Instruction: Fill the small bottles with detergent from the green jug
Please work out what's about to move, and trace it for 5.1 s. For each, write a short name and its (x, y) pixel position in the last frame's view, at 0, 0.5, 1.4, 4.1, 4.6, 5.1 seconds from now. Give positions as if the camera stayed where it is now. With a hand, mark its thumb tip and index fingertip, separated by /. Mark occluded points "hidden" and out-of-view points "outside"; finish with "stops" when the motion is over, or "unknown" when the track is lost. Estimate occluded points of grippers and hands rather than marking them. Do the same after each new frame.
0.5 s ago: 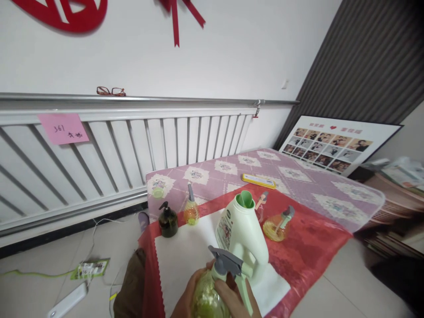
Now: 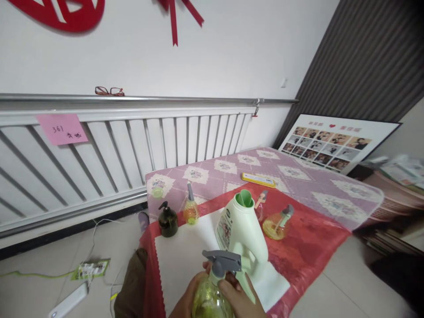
translucent yellow-green bottle: (211, 300) (208, 298) (205, 295) hidden (196, 217) (219, 199)
grey and green trigger spray head: (225, 262) (224, 257) (222, 254) (204, 287) hidden hidden
pale green detergent jug: (242, 231) (242, 231) (242, 231) (242, 231) (247, 242) (250, 242)
left hand: (207, 296)/(219, 274) (211, 304)/(207, 267) outside/(200, 261) unknown
right hand: (221, 279)/(212, 267) (214, 270)/(212, 267) (212, 269)/(213, 263) (260, 263)/(268, 251) (252, 259)/(248, 251) (253, 264)/(248, 249)

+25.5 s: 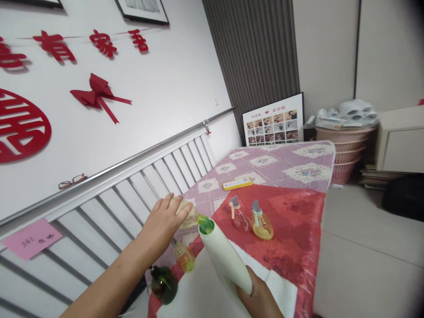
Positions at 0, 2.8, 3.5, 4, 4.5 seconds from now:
translucent yellow-green bottle: (187, 215) (172, 310) (184, 311) stops
grey and green trigger spray head: hidden hidden (178, 236) (170, 260) (170, 275)
pale green detergent jug: (225, 264) outside stops
left hand: (167, 220)/(190, 204) outside/(161, 303) outside/(172, 298) outside/(173, 297) outside/(175, 297)

